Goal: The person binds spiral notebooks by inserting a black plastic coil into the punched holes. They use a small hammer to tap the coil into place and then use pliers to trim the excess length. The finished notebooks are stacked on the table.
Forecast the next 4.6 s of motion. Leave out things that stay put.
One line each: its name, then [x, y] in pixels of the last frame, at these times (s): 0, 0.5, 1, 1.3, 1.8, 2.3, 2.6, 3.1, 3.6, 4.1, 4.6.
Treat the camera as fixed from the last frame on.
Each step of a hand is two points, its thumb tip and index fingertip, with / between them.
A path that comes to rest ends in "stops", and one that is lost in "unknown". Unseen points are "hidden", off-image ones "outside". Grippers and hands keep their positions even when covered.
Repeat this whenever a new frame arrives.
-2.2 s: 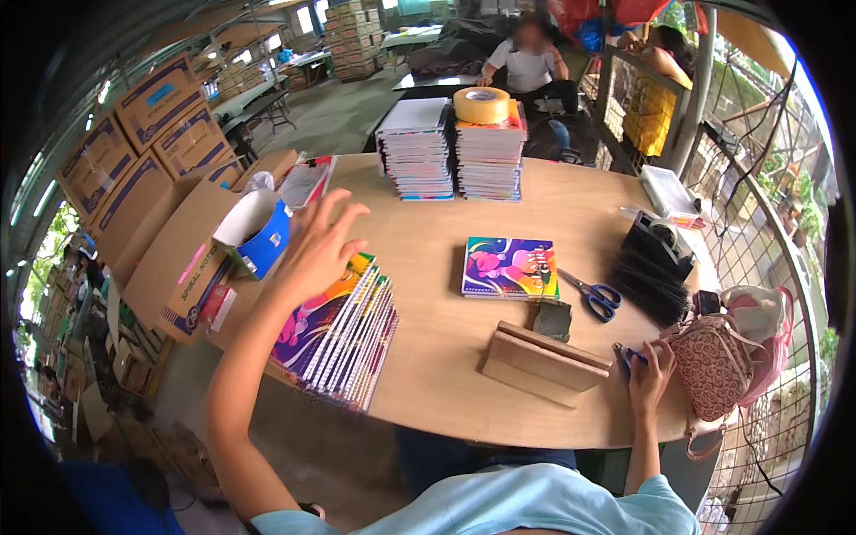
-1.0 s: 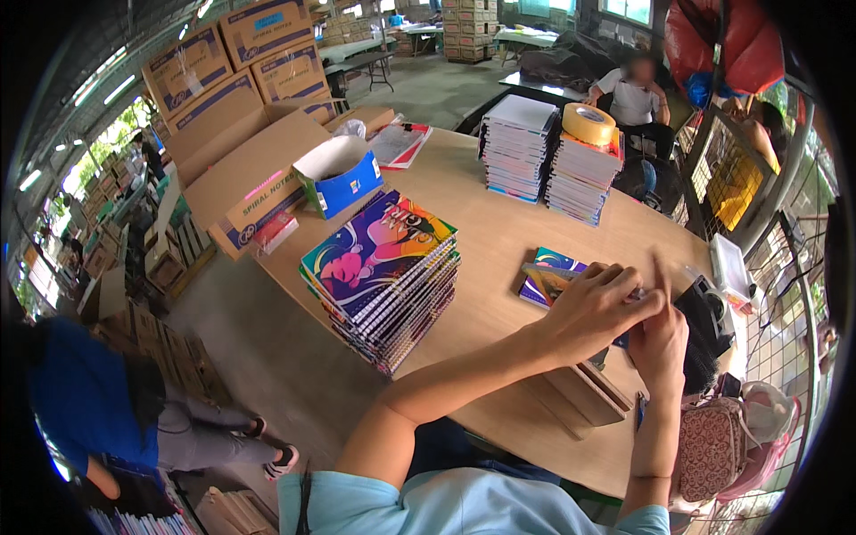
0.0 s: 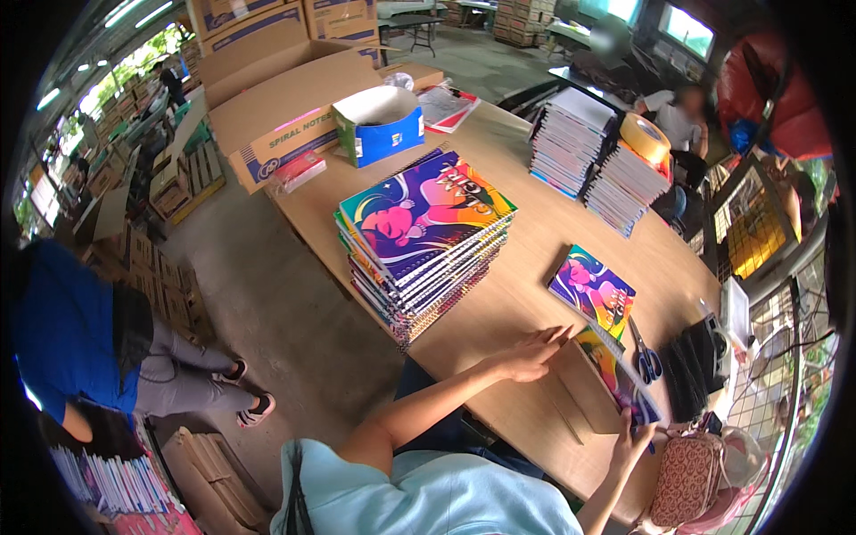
colorful Glam Girl notebook: [618, 374] [610, 376] [612, 374] [611, 375] [603, 365] [603, 371] stops
black spiral coil: hidden hidden hidden [687, 368] [683, 396] [649, 433] [651, 432] [652, 441] [654, 450] [642, 458] [645, 450]
left hand: [545, 365]/[566, 333] [600, 334]/[590, 315] [601, 334]/[592, 320] [599, 331]/[589, 317] [624, 417]/[652, 386] [623, 413]/[635, 403] [623, 411]/[631, 405] [530, 319]/[543, 293] [609, 418]/[620, 420] [607, 422]/[617, 424] [617, 415]/[631, 407]
right hand: [626, 412]/[643, 398] [659, 406]/[647, 381] [671, 375]/[679, 374] [690, 374]/[692, 373] [674, 404]/[682, 380] [642, 423]/[648, 409] [643, 416]/[647, 405] [609, 432]/[646, 414] [638, 435]/[643, 424] [621, 441]/[624, 434] [623, 427]/[635, 417]

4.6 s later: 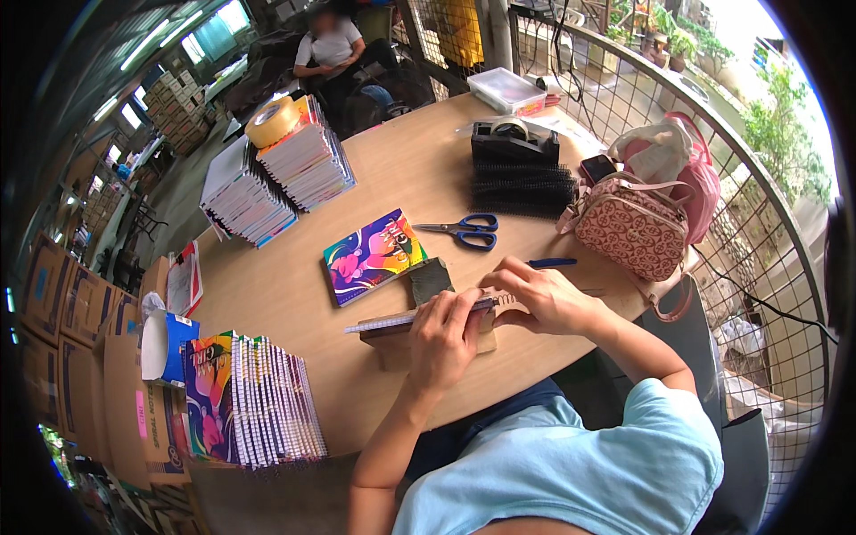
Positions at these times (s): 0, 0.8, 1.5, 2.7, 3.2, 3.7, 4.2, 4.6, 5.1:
colorful Glam Girl notebook: [408, 325] [414, 321] [440, 315] [448, 311] [456, 304] stops
blue-handled pliers: [548, 265] [548, 265] [548, 265] [548, 265] [548, 265] [548, 265] [548, 265] [548, 265] [532, 245]
dark gray-green pad: [429, 281] [429, 281] [479, 273] [466, 286] [441, 278] [437, 270] [401, 291] [415, 282] [414, 289]
black spiral coil: [542, 297] [529, 300] [528, 283] [529, 292] [498, 288] [475, 293] [466, 294] stops
left hand: [480, 311]/[478, 296] [505, 306]/[495, 299] [453, 314]/[440, 304] [443, 308]/[404, 302] [441, 305]/[395, 286] [395, 312]/[376, 299] [394, 311]/[356, 286] [397, 312]/[370, 289] [398, 307]/[384, 295]
right hand: [496, 312]/[494, 293] [456, 271]/[436, 253] [493, 291]/[481, 292] [471, 287]/[467, 291] [449, 284]/[449, 281] [442, 253]/[428, 275] [406, 292]/[416, 289] [427, 287]/[411, 267] [536, 247]/[530, 226]

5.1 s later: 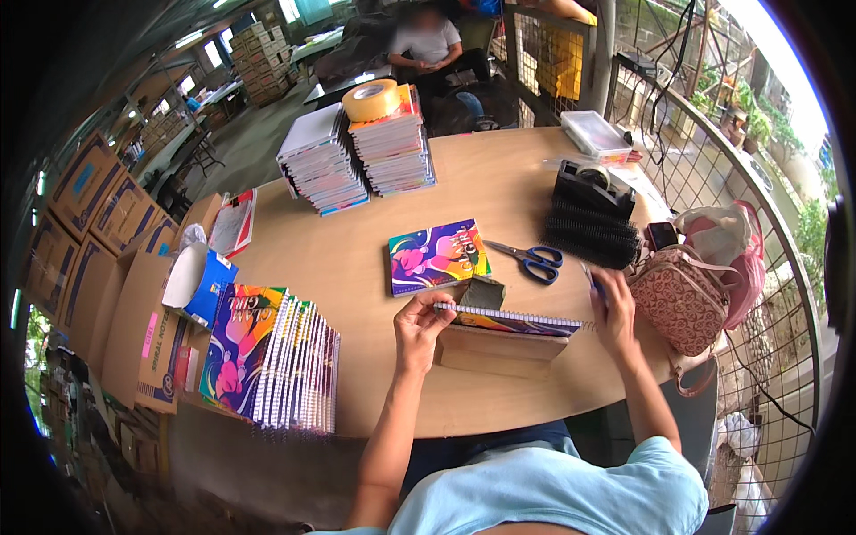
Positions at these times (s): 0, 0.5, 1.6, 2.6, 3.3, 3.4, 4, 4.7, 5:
colorful Glam Girl notebook: [510, 322] [513, 324] [228, 336] [236, 347] stops
colorful Glam Girl notebook: [439, 257] [439, 257] [439, 257] [430, 258] [434, 264] [428, 285] [459, 316] [472, 329] [484, 325]
blue-handled pliers: [595, 290] [429, 290] [584, 319] [603, 311] stops
black spiral coil: [516, 316] [524, 318] [270, 361] [261, 356] stops
left hand: [455, 312]/[444, 298] [459, 308]/[439, 275] [168, 335]/[168, 328] [393, 280]/[378, 276] [406, 299]/[348, 263] [406, 312]/[380, 282] [427, 341]/[416, 318] [422, 312]/[406, 295] [445, 327]/[396, 305]
right hand: [594, 292]/[595, 271] [467, 298]/[460, 293] [595, 311]/[597, 290] [542, 347]/[536, 306] [491, 254]/[487, 242] [478, 276]/[480, 262] [511, 314]/[513, 301] [555, 275]/[547, 271] [565, 231]/[566, 228]

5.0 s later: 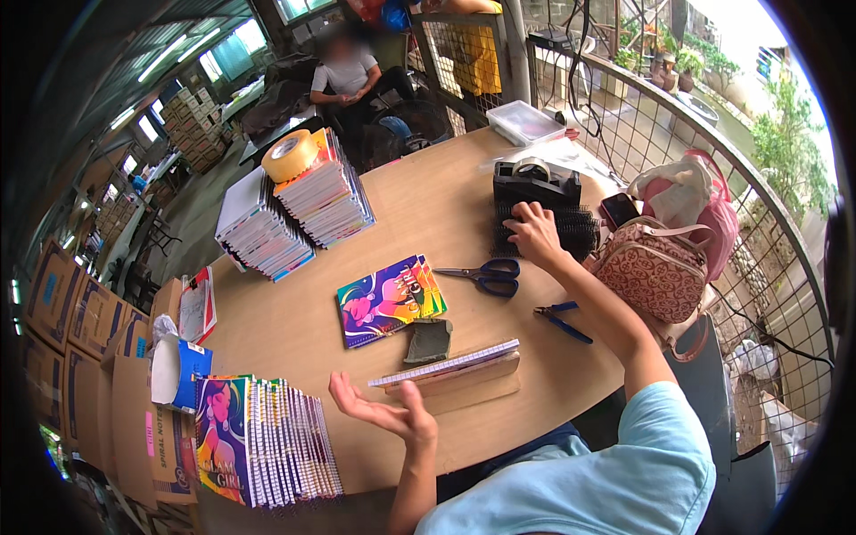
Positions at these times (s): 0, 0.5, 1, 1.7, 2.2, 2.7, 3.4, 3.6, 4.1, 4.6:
colorful Glam Girl notebook: [445, 366] [422, 374] [424, 377] [423, 376] [428, 376] [435, 369] [452, 363] [453, 362] [450, 365] [460, 358]
dark gray-green pad: [428, 341] [428, 341] [428, 341] [428, 341] [428, 341] [481, 304] [507, 303] [506, 315] [502, 331] [473, 331]
black spiral coil: [542, 227] [538, 253] [555, 327] [566, 329] [563, 351] [563, 351] [552, 342] [536, 339] [532, 349] [513, 345]
left hand: [407, 379]/[353, 370] [499, 355]/[500, 341] [498, 355]/[495, 349] [497, 358]/[494, 348] [520, 367]/[515, 358] [504, 363]/[493, 335] [483, 360]/[464, 350] [484, 360]/[463, 352] [453, 365]/[415, 358] [459, 363]/[420, 359]
right hand: [513, 236]/[514, 233] [516, 260]/[496, 249] [523, 337]/[515, 329] [521, 354]/[524, 342] [465, 332]/[440, 314] [492, 312]/[476, 312] [514, 301]/[493, 305] [519, 312]/[497, 313] [502, 332]/[488, 337] [481, 335]/[476, 324]

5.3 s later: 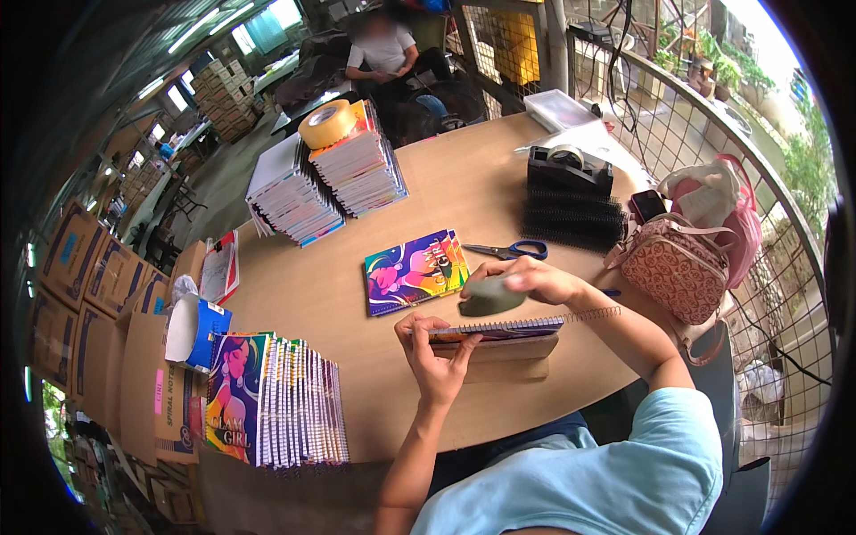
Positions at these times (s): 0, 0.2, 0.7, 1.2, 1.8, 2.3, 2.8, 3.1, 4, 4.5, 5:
colorful Glam Girl notebook: [492, 332] [488, 332] [490, 332] [487, 333] [488, 330] [491, 332] [493, 330] [494, 328] [244, 367] [234, 391] [234, 391]
blue-handled pliers: [609, 293] [609, 293] [609, 293] [609, 293] [461, 297] [405, 312] [406, 314] [436, 314] [593, 312] stops
dark gray-green pad: [491, 296] [479, 295] [447, 313] [425, 319] stops
black spiral coil: [531, 321] [521, 324] [501, 329] [492, 329] [496, 324] [499, 325] [501, 322] [500, 317] [263, 358] [261, 385] [261, 400]
left hand: [484, 335]/[442, 322] [439, 333]/[413, 320] [426, 334]/[401, 318] [429, 339]/[410, 319] [435, 329]/[413, 304] [441, 328]/[406, 286] [439, 327]/[405, 288] [441, 324]/[403, 288] [201, 225]/[204, 225] [317, 367]/[297, 336] [373, 288]/[358, 287]
right hand: [493, 307]/[482, 306] [489, 300]/[484, 310] [456, 317]/[462, 312] [511, 301]/[507, 269] [482, 299]/[464, 274] [437, 323]/[437, 315] [437, 321]/[441, 314] [453, 317]/[459, 304] [585, 276]/[584, 252] [595, 276]/[593, 253] [488, 262]/[469, 232]

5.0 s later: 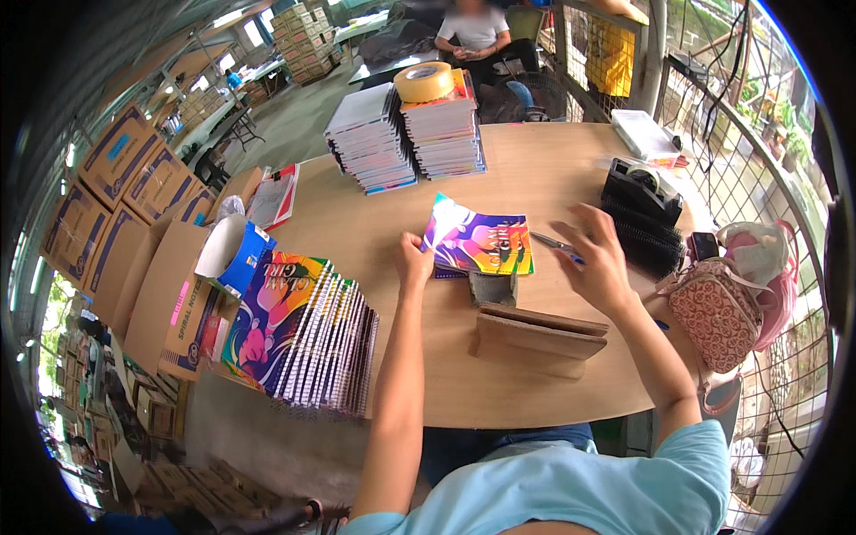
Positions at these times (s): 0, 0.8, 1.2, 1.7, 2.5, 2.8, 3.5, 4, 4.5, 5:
colorful Glam Girl notebook: [477, 241] [459, 288] [549, 314] [538, 316] [511, 323] [521, 327] [513, 322] [513, 318] [511, 322] [509, 325]
black spiral coil: hidden hidden hidden [642, 247] [640, 307] [635, 352] [634, 341] [626, 336] [621, 346] [621, 339]
left hand: [438, 249]/[423, 245] [450, 306]/[437, 283] [505, 337]/[483, 300] [548, 341]/[536, 296] [577, 341]/[585, 333] [567, 360]/[581, 353] [577, 343]/[583, 338] [579, 331]/[582, 324] [582, 343]/[590, 329] [588, 348]/[588, 337]
right hand: [566, 254]/[559, 219] [508, 293]/[510, 278] [602, 337]/[602, 300] [625, 249]/[626, 244] [624, 305]/[613, 290] [608, 353]/[603, 342] [608, 340]/[608, 333] [603, 335]/[603, 319] [598, 338]/[595, 320] [457, 290]/[489, 272]

